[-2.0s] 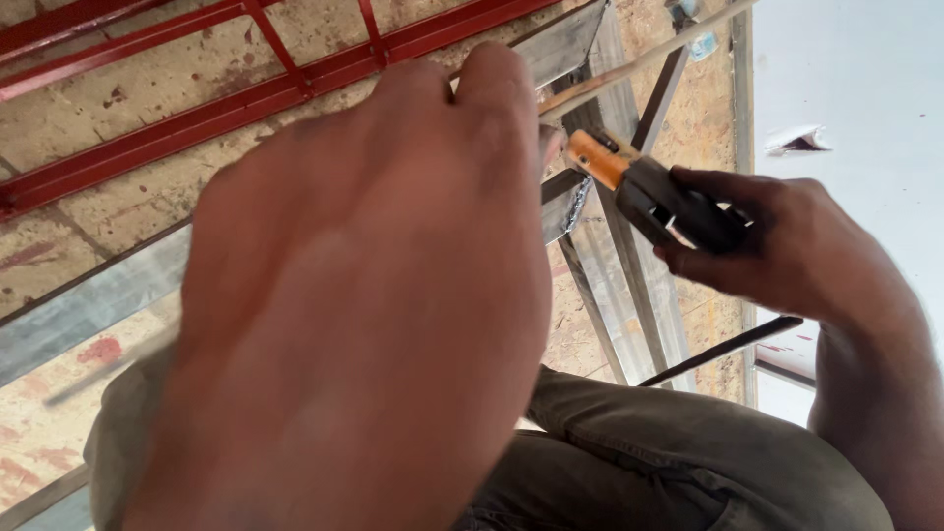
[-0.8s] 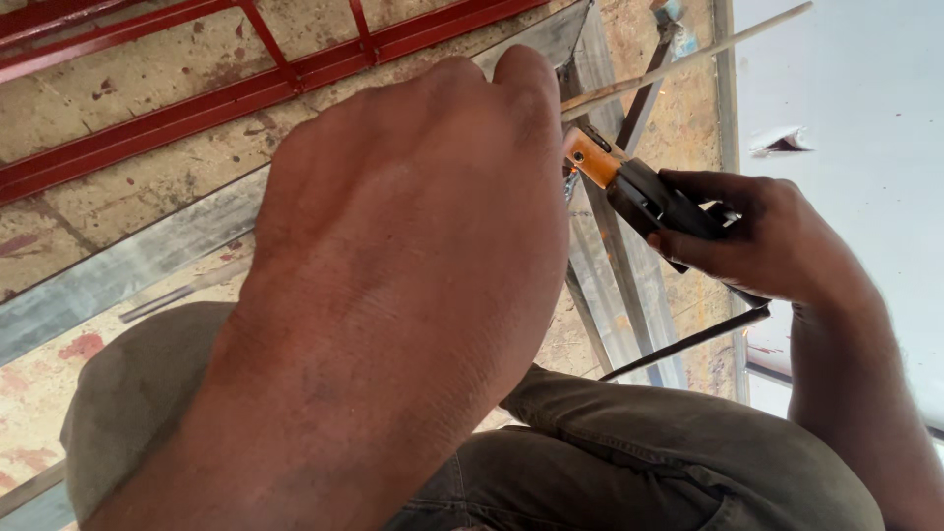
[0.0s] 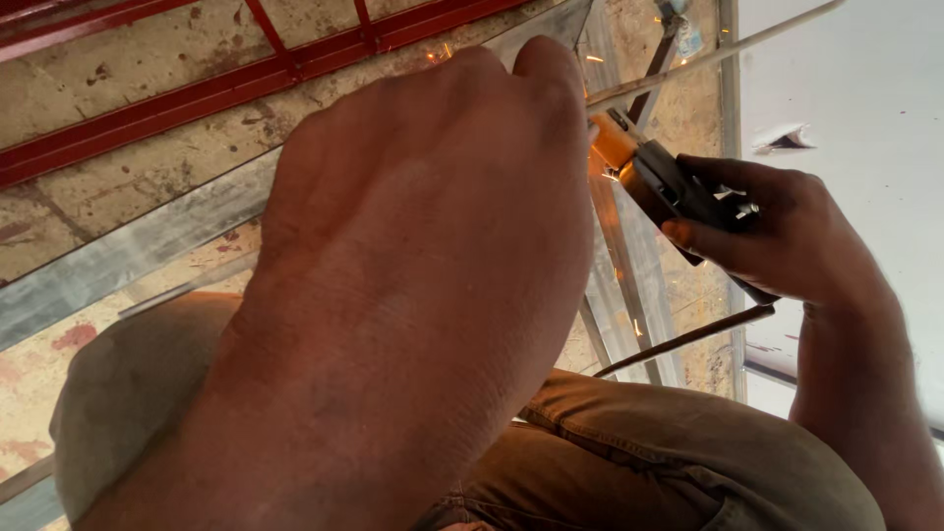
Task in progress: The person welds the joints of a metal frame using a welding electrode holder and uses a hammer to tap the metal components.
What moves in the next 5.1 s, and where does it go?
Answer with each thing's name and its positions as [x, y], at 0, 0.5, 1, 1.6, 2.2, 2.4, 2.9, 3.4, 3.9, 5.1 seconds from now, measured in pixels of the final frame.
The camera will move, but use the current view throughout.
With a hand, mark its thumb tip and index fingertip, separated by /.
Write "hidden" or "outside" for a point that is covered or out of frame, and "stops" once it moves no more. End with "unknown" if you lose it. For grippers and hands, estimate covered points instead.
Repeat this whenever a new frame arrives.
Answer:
black and orange electrode holder: [667, 186] [652, 197] [666, 190] [671, 208] [746, 157] [712, 203] [622, 239] [610, 262] [598, 276] [604, 287]
long welding electrode: [593, 100] [596, 94] [602, 101] [603, 105] [636, 122] [587, 159] [472, 326] [495, 348] [505, 339] [505, 339]
left hand: [506, 178]/[498, 88] [525, 177]/[501, 102] [532, 184]/[517, 93] [539, 209]/[490, 134] [629, 168]/[552, 139] [561, 194]/[509, 201] [468, 391]/[491, 414] [486, 399]/[496, 412] [494, 400]/[508, 424] [489, 397]/[506, 425]
right hand: [671, 230]/[681, 164] [656, 235]/[670, 178] [667, 229]/[672, 158] [660, 240]/[677, 189] [815, 152]/[729, 138] [800, 205]/[695, 185] [626, 283]/[638, 234] [621, 302]/[631, 259] [612, 317]/[622, 277] [619, 326]/[621, 284]

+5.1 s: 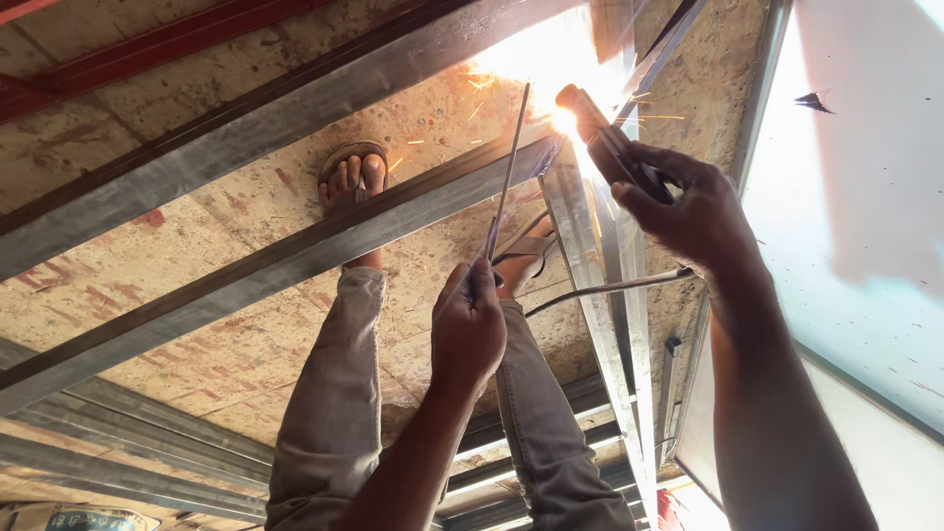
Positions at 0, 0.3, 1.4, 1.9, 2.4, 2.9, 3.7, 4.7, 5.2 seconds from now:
black and orange electrode holder: [611, 150] [611, 143] [761, 194] outside outside [693, 372] [672, 386] [766, 350] outside
long welding electrode: [500, 207] [500, 208] [479, 201] [471, 203] [529, 107] [521, 119] [581, 215] [720, 124] outside
short thin welding rod: hidden hidden [471, 236] [453, 287] [510, 267] [557, 219] [646, 266] hidden hidden
left hand: [481, 261]/[500, 286] [481, 262]/[495, 285] [473, 257]/[475, 264] [467, 263]/[459, 255] [523, 201]/[512, 178] [545, 199]/[541, 171] [682, 288]/[670, 249] [448, 248]/[434, 241] outside
right hand: [620, 193]/[631, 146] [627, 190]/[637, 148] [713, 237]/[716, 193] outside outside/[935, 242] [678, 408]/[643, 380] [671, 419]/[609, 391] [752, 394]/[714, 345] outside

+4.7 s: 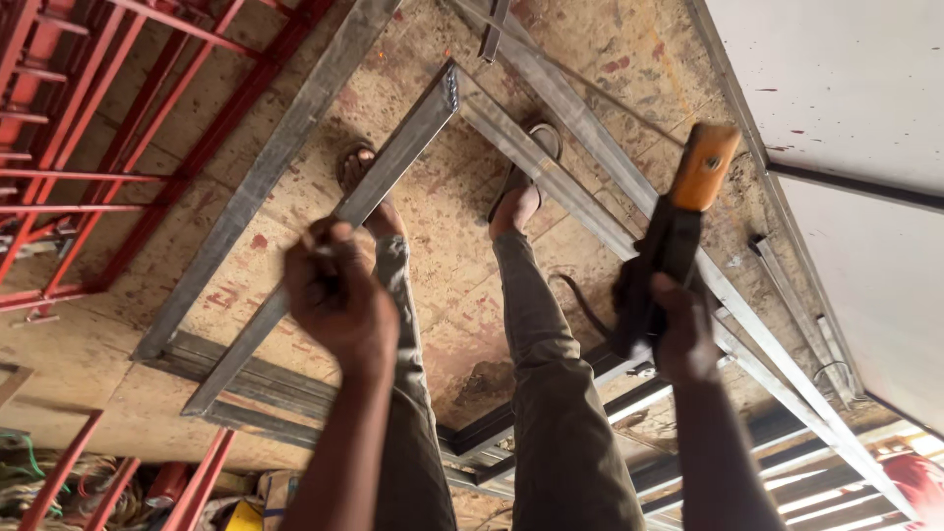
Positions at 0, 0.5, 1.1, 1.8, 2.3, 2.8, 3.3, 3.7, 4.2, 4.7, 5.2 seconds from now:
black and orange electrode holder: [671, 243] [704, 108] outside [648, 190] [586, 246] [580, 269] [580, 279] [583, 249] [577, 231] [583, 250] [576, 233]
long welding electrode: [568, 71] [387, 2] [446, 39] [492, 69] [496, 124] [496, 148] [506, 159] [494, 129] [485, 124] [491, 137] [482, 129]
short thin welding rod: hidden hidden hidden [385, 216] [467, 310] [470, 305] [474, 309] stops
left hand: [343, 221]/[343, 219] [229, 44]/[202, 55] [186, 4]/[188, 19] [423, 216]/[405, 219] [471, 323]/[488, 318] [475, 323]/[489, 315] stops
right hand: [653, 282]/[637, 251] [719, 246]/[701, 163] [673, 120]/outside [614, 282]/[696, 175] [566, 301]/[620, 228] [561, 319]/[613, 256] [560, 324]/[614, 264] [561, 300]/[614, 233] [557, 295]/[610, 217] [564, 308]/[613, 239] [558, 301]/[610, 222]

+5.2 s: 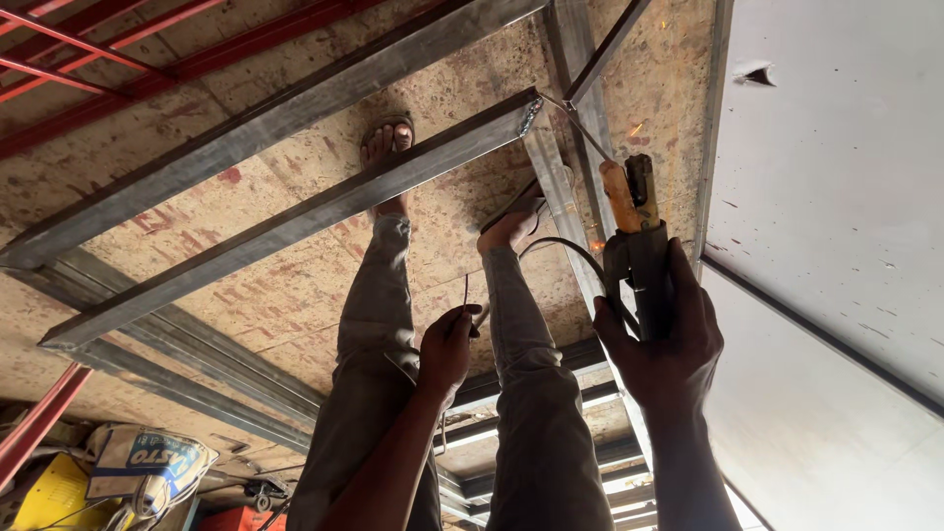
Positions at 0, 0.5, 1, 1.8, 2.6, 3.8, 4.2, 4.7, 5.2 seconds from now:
black and orange electrode holder: [639, 245] [641, 238] [635, 262] [650, 239] [647, 232] [642, 227] stops
long welding electrode: [581, 125] [579, 128] [580, 147] [586, 108] [587, 108] [586, 118] [586, 109] [591, 103] [582, 112]
right hand: [599, 302]/[678, 243] [604, 305]/[682, 243] [601, 318]/[674, 260] [606, 289]/[686, 237] [603, 288]/[681, 234] [600, 286]/[675, 224] stops

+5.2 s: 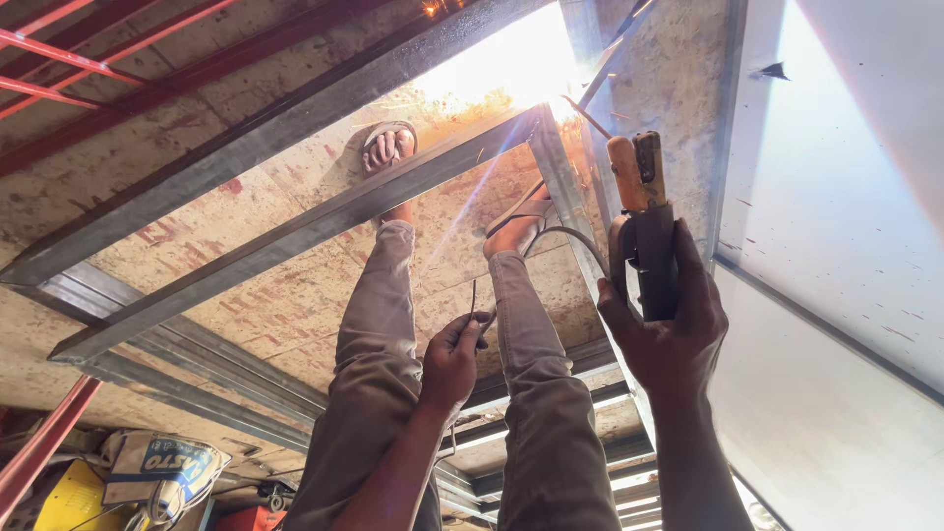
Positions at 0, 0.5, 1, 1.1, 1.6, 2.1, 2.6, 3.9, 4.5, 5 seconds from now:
black and orange electrode holder: [646, 224] [649, 222] [691, 230] [704, 246] [671, 257] [652, 206] [660, 223] [668, 203] [664, 196] [661, 198]
long welding electrode: [584, 114] [587, 108] [638, 76] [657, 90] [675, 123] [663, 65] [641, 96] [663, 89] [656, 90] [653, 94]
short thin welding rod: [474, 304] [473, 303] [473, 300] [473, 303] [486, 270] [491, 259] [505, 235] outside outside outside
left hand: [474, 322]/[488, 317] [476, 321]/[489, 315] [474, 323]/[489, 318] [473, 323]/[487, 319] [492, 278]/[505, 278] [535, 178]/[554, 172] [521, 265]/[552, 245] outside outside outside
right hand: [605, 283]/[683, 224] [606, 280]/[686, 220] [625, 281]/[726, 237] [636, 292]/[736, 251] [613, 284]/[677, 262] [600, 233]/[673, 212] [609, 247]/[693, 224] [619, 229]/[700, 204] stops

